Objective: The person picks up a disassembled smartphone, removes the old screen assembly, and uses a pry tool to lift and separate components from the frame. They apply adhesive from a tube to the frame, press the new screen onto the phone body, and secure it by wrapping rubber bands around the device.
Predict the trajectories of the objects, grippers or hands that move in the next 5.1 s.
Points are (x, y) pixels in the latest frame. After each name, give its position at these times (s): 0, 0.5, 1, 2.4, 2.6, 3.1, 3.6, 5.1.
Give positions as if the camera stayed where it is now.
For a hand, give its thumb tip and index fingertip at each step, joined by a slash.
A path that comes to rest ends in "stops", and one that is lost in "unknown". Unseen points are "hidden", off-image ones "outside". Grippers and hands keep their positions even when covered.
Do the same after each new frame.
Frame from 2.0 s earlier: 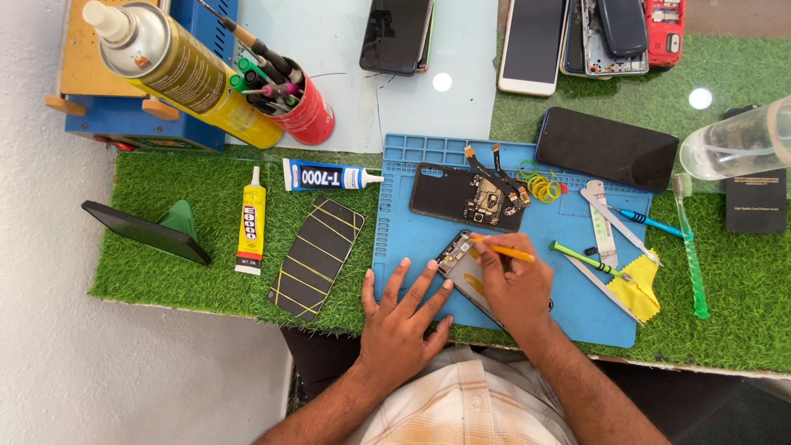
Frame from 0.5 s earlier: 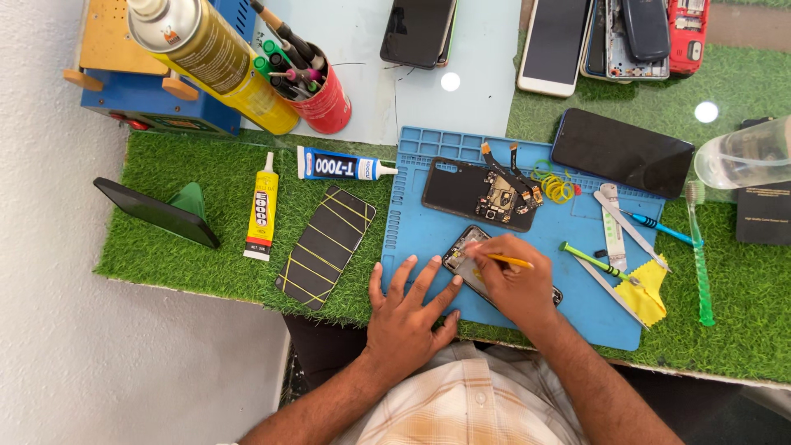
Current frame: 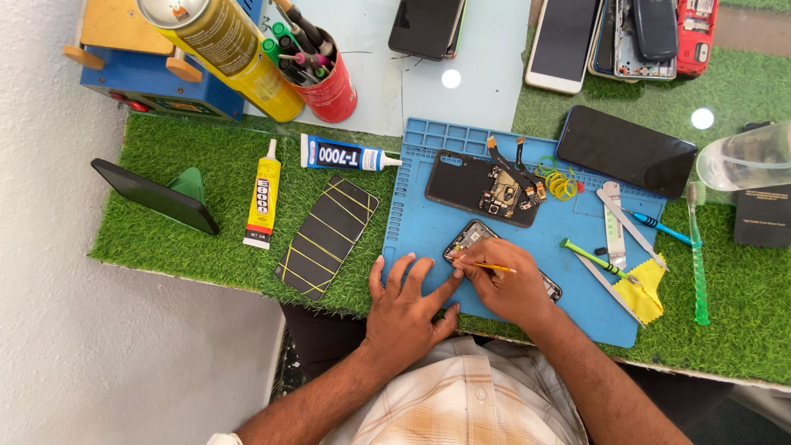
grey phone frame with orange strips: (494, 265) (494, 265) (500, 275) (522, 282) (496, 284) (468, 259) (468, 270) (507, 289)
orange tweezers: (491, 266) (500, 255) (634, 310) (612, 335) (603, 289) (573, 283) (582, 293) (523, 264)
left hand: (454, 308)/(457, 274) (454, 307)/(457, 274) (443, 275)/(444, 242) (432, 282)/(438, 244) (443, 275)/(450, 241) (407, 265)/(413, 242) (396, 271)/(416, 261) (464, 302)/(457, 266)
right hand: (462, 263)/(468, 262) (468, 252)/(474, 251) (637, 299)/(611, 275) (579, 302)/(581, 295) (556, 285)/(562, 270) (538, 287)/(540, 252) (547, 291)/(546, 259) (500, 262)/(513, 254)

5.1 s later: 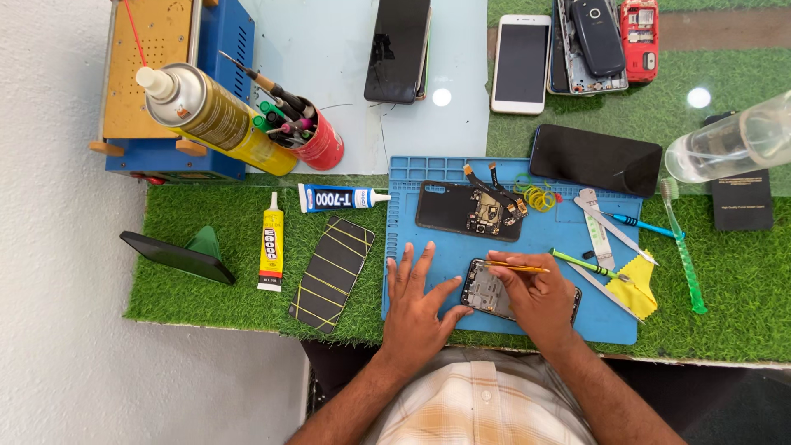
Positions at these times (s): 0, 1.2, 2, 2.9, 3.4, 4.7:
grey phone frame with orange strips: (509, 294) (513, 289) (514, 287) (515, 284) (517, 294) (517, 280)
orange tweezers: (519, 268) (528, 269) (521, 284) (509, 286) (677, 291) (598, 310)
left hand: (469, 312)/(458, 278) (472, 308)/(456, 259) (471, 304)/(455, 253) (467, 309)/(468, 275) (465, 311)/(461, 258) (419, 288)/(418, 250)
right hand: (497, 269)/(509, 260) (496, 262)/(504, 261) (485, 280)/(493, 281) (475, 297)/(484, 294) (659, 280)/(645, 303) (565, 299)/(570, 284)

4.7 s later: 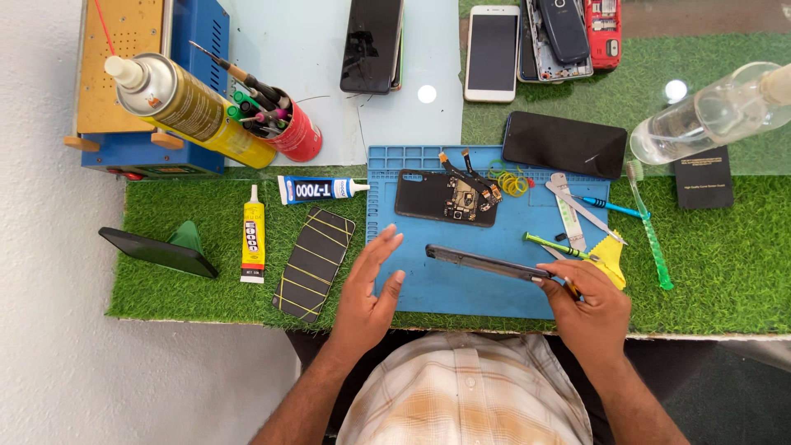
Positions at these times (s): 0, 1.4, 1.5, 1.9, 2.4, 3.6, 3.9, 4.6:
grey phone frame with orange strips: (497, 266) (469, 277) (468, 277) (464, 278) (462, 279) (389, 296) (76, 219) (108, 55)
orange tweezers: (573, 290) (562, 265) (559, 265) (553, 267) (551, 271) (525, 293) (524, 261) (531, 272)
left hand: (401, 275)/(399, 238) (405, 276)/(410, 246) (403, 276)/(408, 246) (399, 275)/(404, 246) (396, 276)/(401, 248) (322, 293)/(315, 250) outside outside
right hand: (543, 282)/(547, 267) (538, 275)/(533, 262) (538, 274)/(529, 262) (531, 277)/(524, 265) (526, 290)/(525, 265) (515, 302)/(500, 288) (514, 271)/(501, 256) (519, 282)/(507, 267)

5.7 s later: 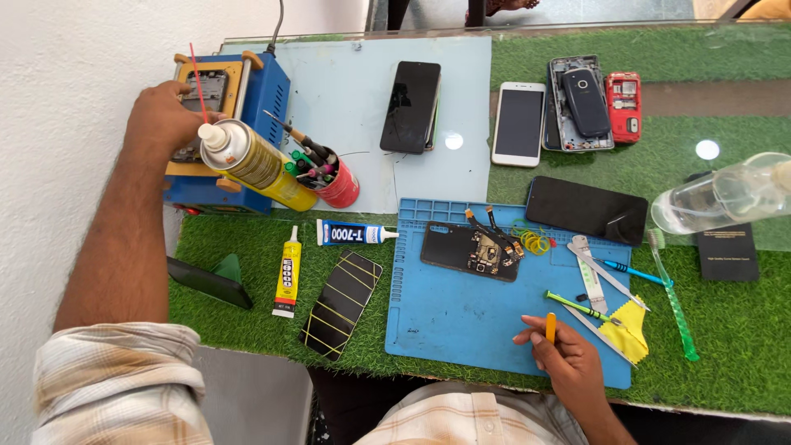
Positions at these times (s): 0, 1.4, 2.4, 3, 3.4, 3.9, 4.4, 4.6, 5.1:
orange tweezers: (550, 329) (502, 306) (539, 326) stops
black phone wrapped in rubber bands: (341, 305) (348, 297) (452, 338) (477, 350) (473, 354) (469, 326) (470, 322) (465, 305) (456, 300)
yellow cleaning cloth: (627, 330) (627, 330) (661, 307) (457, 306) (470, 296) (511, 288) (503, 296) (451, 312) (458, 335)
left hand: (244, 119)/(195, 80) (358, 311)/(336, 285) (405, 288)/(465, 274) (420, 295)/(490, 275) (430, 295)/(495, 296) (427, 269)/(486, 270) (422, 264)/(480, 255) (415, 258)/(473, 236) (396, 252)/(453, 226)
right hand: (537, 336)/(525, 319) (525, 329)/(521, 306) (671, 328)/(674, 323) (439, 377)/(477, 288) (457, 350)/(482, 277) (508, 316)/(509, 297) (504, 321)/(491, 306) (441, 386)/(445, 336) (466, 386)/(449, 363)

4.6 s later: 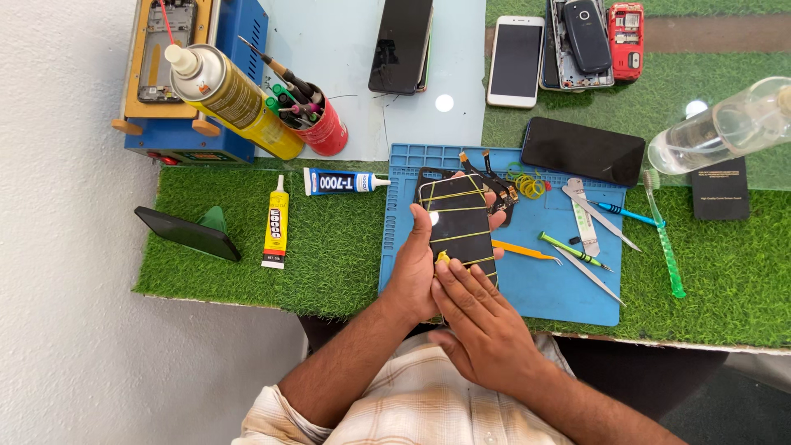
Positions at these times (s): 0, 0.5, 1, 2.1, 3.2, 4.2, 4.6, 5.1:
black phone wrapped in rubber bands: (460, 241) (448, 234) (445, 250) (457, 314) (453, 323) (456, 318) (458, 320) (457, 331)
yellow cleaning cloth: (444, 258) (450, 282) (534, 231) (526, 231) stops
yellow rubber band: hidden hidden hidden (472, 260) (464, 258) (467, 283) (470, 283) (477, 282)
left hand: (406, 204)/(466, 182) (387, 199)/(445, 173) (389, 209)/(460, 193) (424, 249)/(479, 230) (442, 256)/(453, 249) (446, 287)/(455, 246) (449, 279)/(456, 244) (452, 272)/(462, 264)
right hand: (434, 332)/(437, 283) (458, 332)/(441, 310) (527, 267)/(524, 250) (518, 276)/(502, 244) (487, 287)/(481, 263) (508, 293)/(510, 263) (505, 313)/(496, 260) (513, 280)/(494, 267)

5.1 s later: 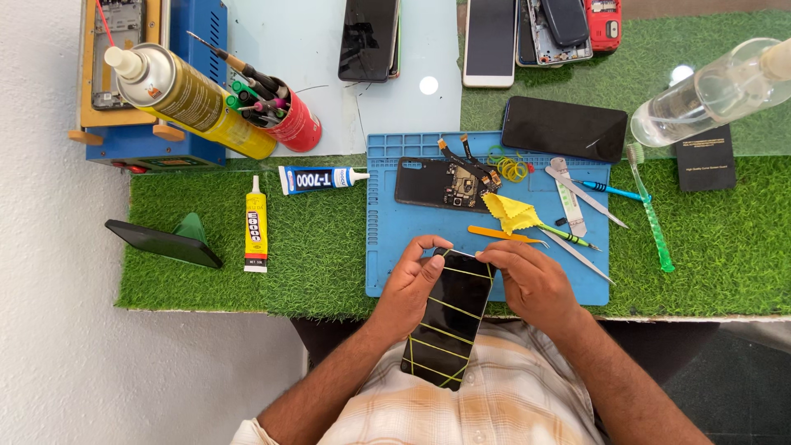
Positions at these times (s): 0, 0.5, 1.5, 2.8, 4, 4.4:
black phone wrapped in rubber bands: (447, 318) (443, 318) (444, 310) (442, 241) (456, 324) (461, 327)
yellow rubber band: (465, 267) (460, 263) (456, 244) (499, 138) stops
left hand: (439, 259)/(449, 249) (434, 249)/(446, 251) (431, 243)/(440, 232) (379, 256)/(409, 242) (445, 266)/(453, 258) (456, 265)/(473, 257)
right hand: (501, 262)/(481, 251) (502, 268)/(477, 253) (476, 265)/(469, 246) (487, 279)/(482, 254) (482, 266)/(477, 250) (497, 266)/(484, 254)

